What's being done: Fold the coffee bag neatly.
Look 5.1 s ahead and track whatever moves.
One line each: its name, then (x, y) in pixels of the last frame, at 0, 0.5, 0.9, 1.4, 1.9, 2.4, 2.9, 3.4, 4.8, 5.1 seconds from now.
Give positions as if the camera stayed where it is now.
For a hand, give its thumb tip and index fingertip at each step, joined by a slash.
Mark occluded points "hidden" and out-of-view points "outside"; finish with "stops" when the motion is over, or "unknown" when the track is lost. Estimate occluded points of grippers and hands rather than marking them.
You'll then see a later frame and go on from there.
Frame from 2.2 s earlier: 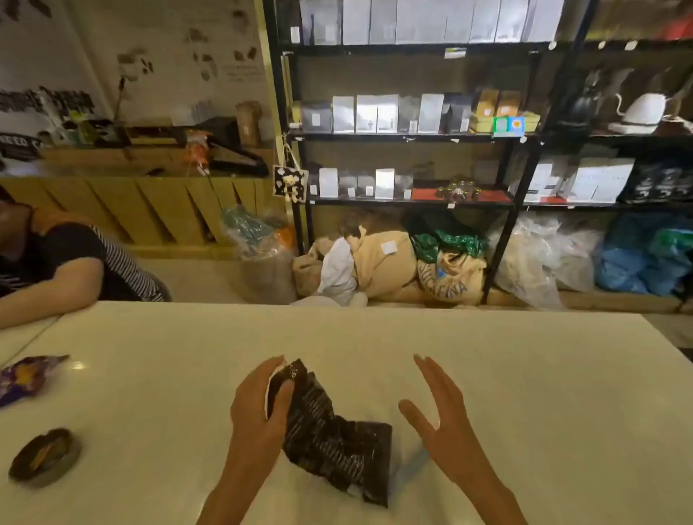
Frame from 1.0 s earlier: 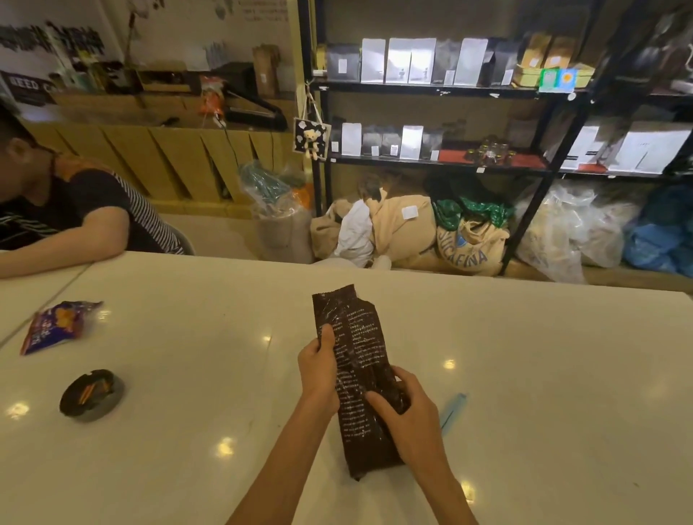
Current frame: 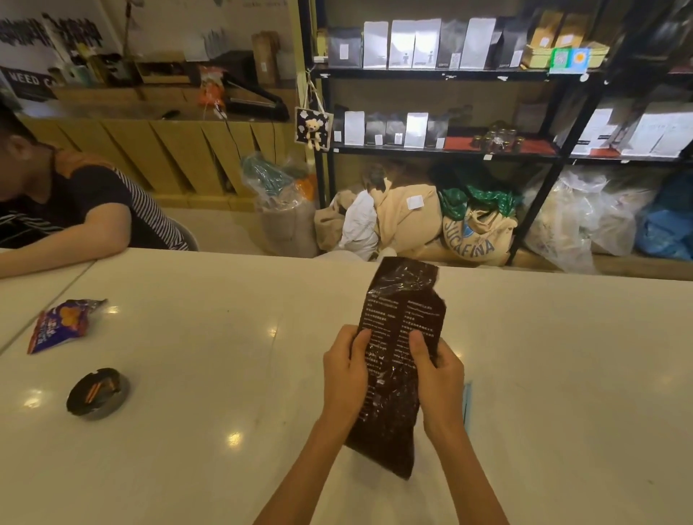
dark brown coffee bag: (394, 363) (385, 344) (389, 319) (380, 310) (379, 320) (395, 334) (386, 360) (408, 371) (382, 357) (392, 357)
left hand: (362, 331)/(375, 335) (371, 316)/(364, 306) (387, 345)/(390, 312) (395, 352)/(373, 326) (374, 353)/(358, 334) (359, 382)/(377, 360) (368, 349)/(374, 353) (387, 334)/(400, 345) (355, 319)/(360, 323) (387, 361)/(380, 320)
right hand: (413, 333)/(406, 330) (400, 337)/(414, 302) (393, 334)/(392, 322) (387, 333)/(379, 331) (380, 347)/(373, 346) (401, 332)/(403, 325) (395, 354)/(397, 357) (432, 335)/(418, 342) (396, 336)/(412, 306) (403, 345)/(409, 319)

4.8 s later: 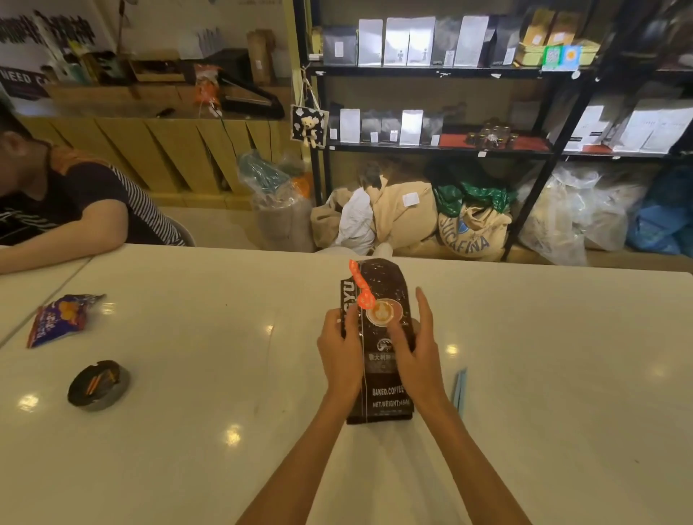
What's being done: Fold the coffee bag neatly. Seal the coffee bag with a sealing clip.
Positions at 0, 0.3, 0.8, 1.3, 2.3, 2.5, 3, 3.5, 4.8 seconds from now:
dark brown coffee bag: (378, 344) (387, 344) (388, 360) (384, 371) (379, 337) (378, 343) (381, 373) (386, 376) (388, 373)
light blue sealing clip: (459, 394) (459, 394) (459, 394) (459, 394) (459, 394) (459, 394) (454, 381) (449, 369) (414, 349)
left hand: (352, 307)/(357, 312) (383, 348)/(376, 308) (369, 334)/(372, 301) (374, 341)/(376, 315) (359, 308)/(349, 306) (360, 309)/(347, 303) (381, 362)/(354, 346) (382, 360)/(383, 337) (377, 347)/(378, 360)
right hand: (392, 323)/(406, 295) (399, 332)/(404, 307) (408, 338)/(413, 312) (408, 341)/(409, 322) (407, 319)/(403, 323) (405, 327)/(394, 331) (440, 357)/(445, 363) (477, 395)/(468, 379) (419, 349)/(428, 338)

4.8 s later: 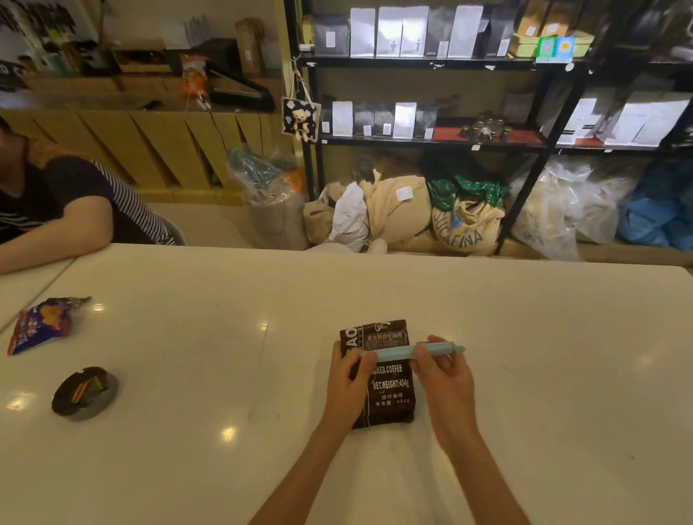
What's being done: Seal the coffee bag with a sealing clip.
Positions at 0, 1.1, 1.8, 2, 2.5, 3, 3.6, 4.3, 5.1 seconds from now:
dark brown coffee bag: (384, 376) (387, 382) (375, 369) (368, 367) (384, 382) (384, 390) (382, 382) (384, 386) (388, 385)
light blue sealing clip: (412, 352) (393, 372) (429, 329) (425, 316) (390, 308) (393, 317) (424, 337) (433, 345) (403, 335)
left hand: (373, 349)/(375, 362) (368, 348)/(371, 356) (361, 345)/(340, 312) (349, 342)/(341, 326) (365, 337)/(369, 345) (365, 337)/(370, 340) (368, 328)/(377, 343) (374, 330)/(385, 342) (384, 348)/(345, 303)
right hand: (416, 351)/(425, 340) (400, 366)/(392, 356) (455, 334)/(451, 335) (456, 333)/(453, 334) (423, 326)/(415, 327) (397, 333)/(409, 330) (437, 356)/(441, 345) (454, 374)/(456, 364) (418, 344)/(432, 342)

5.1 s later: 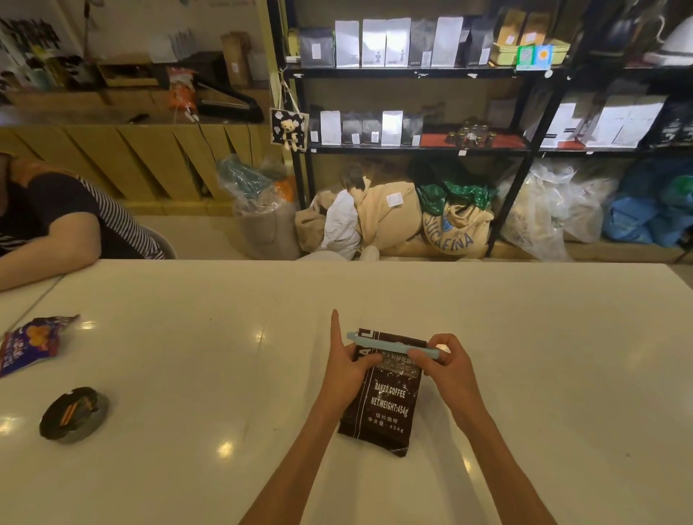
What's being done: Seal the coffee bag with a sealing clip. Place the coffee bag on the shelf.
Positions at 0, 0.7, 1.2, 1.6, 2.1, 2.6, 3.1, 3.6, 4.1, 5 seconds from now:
dark brown coffee bag: (384, 393) (384, 390) (382, 390) (382, 391) (345, 382) (353, 380) outside outside outside outside
light blue sealing clip: (394, 346) (382, 344) (378, 343) (378, 344) (338, 333) (354, 326) outside outside outside outside
left hand: (379, 356)/(338, 312) (374, 356)/(345, 320) (355, 340)/(359, 335) (351, 341)/(357, 335) (324, 345)/(335, 351) (337, 352)/(342, 354) (683, 487)/(689, 494) outside outside outside
right hand: (412, 350)/(426, 348) (396, 347)/(407, 340) (392, 344)/(402, 337) (392, 345)/(404, 337) (352, 345)/(354, 352) (361, 351)/(366, 349) outside unknown

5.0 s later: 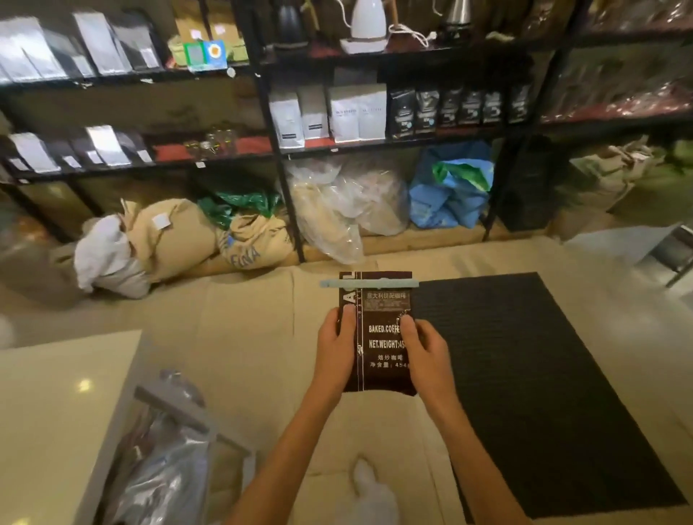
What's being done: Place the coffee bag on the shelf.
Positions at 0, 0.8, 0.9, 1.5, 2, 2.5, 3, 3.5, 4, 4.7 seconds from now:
dark brown coffee bag: (379, 333) (258, 183) (245, 172) (144, 148) (141, 127) (137, 122) (139, 120) (150, 132) stops
light blue sealing clip: (370, 284) (240, 159) (227, 150) (127, 130) (137, 115) (133, 114) (139, 113) (148, 127) stops
left hand: (352, 307)/(362, 314) (239, 173)/(244, 177) (227, 164)/(231, 166) (128, 141)/(130, 142) (143, 133)/(137, 127) (140, 129)/(137, 119) (128, 127)/(128, 116) (126, 130)/(131, 131) stops
right hand: (403, 320)/(398, 322) (247, 150)/(245, 148) (231, 144)/(230, 142) (131, 126)/(131, 124) (137, 110)/(138, 108) (128, 110)/(134, 107) (140, 114)/(145, 111) (149, 128)/(154, 125) (151, 132)/(154, 128) (152, 133)/(154, 130)

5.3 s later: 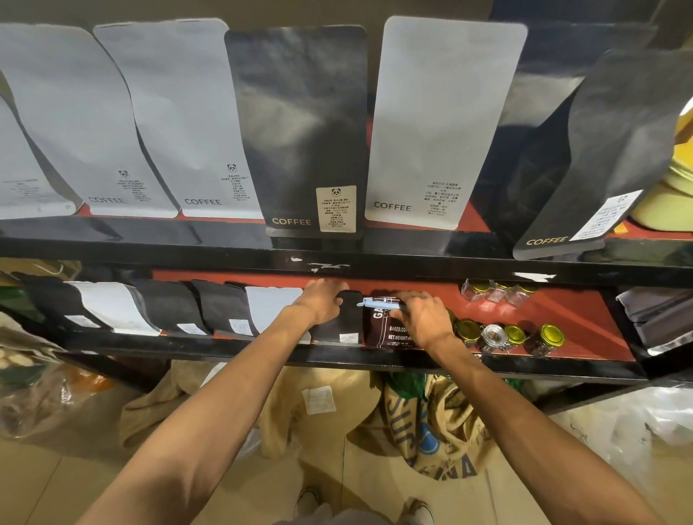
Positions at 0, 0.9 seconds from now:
light blue sealing clip: (382, 304) (397, 305)
left hand: (338, 299)/(345, 294) (349, 323)/(364, 284)
right hand: (392, 310)/(398, 292) (429, 335)/(416, 333)

